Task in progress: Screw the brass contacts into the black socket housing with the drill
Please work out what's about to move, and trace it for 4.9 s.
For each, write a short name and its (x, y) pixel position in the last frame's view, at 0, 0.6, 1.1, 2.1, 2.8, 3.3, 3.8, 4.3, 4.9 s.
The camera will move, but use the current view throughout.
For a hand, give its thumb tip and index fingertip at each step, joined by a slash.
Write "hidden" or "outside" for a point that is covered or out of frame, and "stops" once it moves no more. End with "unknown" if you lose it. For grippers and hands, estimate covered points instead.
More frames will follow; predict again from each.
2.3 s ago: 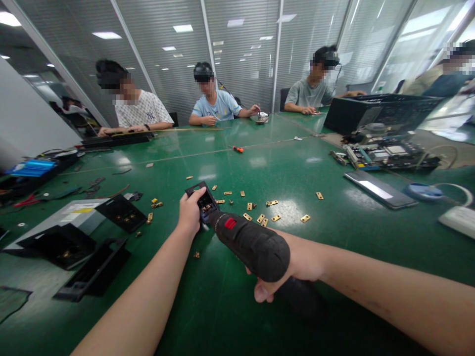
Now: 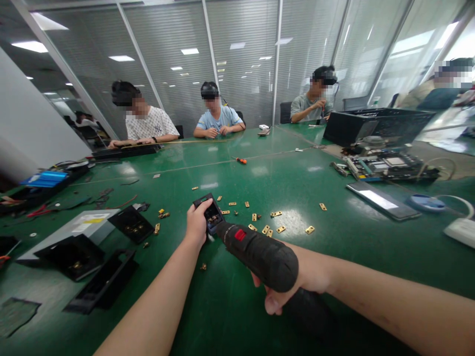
black cordless drill with red switch: (261, 255) (261, 254) (259, 260) (271, 243) (267, 243) (267, 246) (266, 247) (269, 242) (268, 242)
right hand: (275, 320)/(258, 289) (274, 317)/(258, 289) (275, 328)/(266, 301) (259, 286)/(250, 219) (262, 296)/(241, 226) (262, 295)/(240, 227) (262, 298)/(241, 225) (269, 291)/(243, 227) (268, 288)/(243, 227)

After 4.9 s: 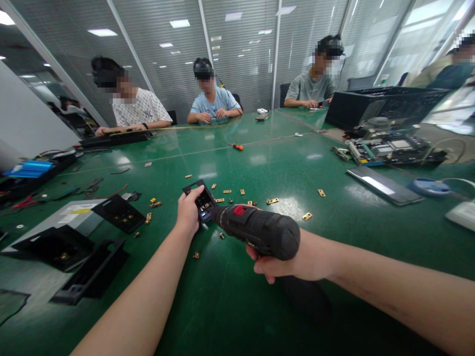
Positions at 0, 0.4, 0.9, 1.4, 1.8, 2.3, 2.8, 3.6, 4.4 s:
right hand: (259, 277)/(234, 214) (259, 277)/(234, 219) (257, 276)/(234, 228) (257, 279)/(235, 229) (257, 278)/(235, 221) (256, 279)/(233, 234) (258, 279)/(235, 238) (257, 279)/(235, 214) (256, 280)/(233, 209)

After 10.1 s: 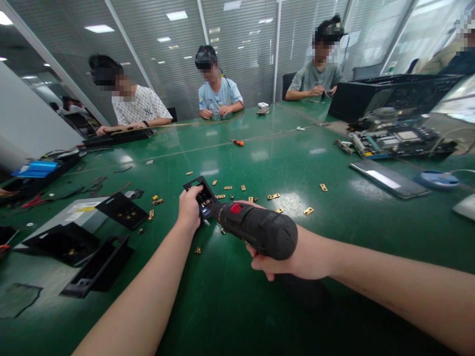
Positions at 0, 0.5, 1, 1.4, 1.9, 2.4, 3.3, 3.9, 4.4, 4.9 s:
right hand: (256, 272)/(234, 206) (254, 274)/(235, 206) (254, 278)/(233, 206) (251, 278)/(234, 205) (250, 280)/(234, 206) (252, 280)/(235, 206) (252, 277)/(232, 207) (252, 277)/(234, 208) (250, 277)/(235, 206) (248, 282)/(236, 250)

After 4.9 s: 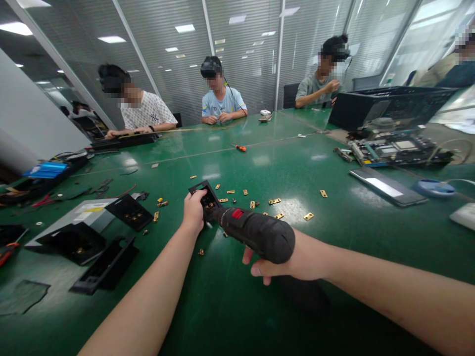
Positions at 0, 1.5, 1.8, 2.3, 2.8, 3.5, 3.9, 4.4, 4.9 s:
right hand: (251, 281)/(239, 251) (251, 281)/(253, 262) (250, 280)/(258, 266) (249, 281)/(258, 265) (250, 281)/(259, 263) (250, 280)/(258, 262) (249, 282)/(257, 268) stops

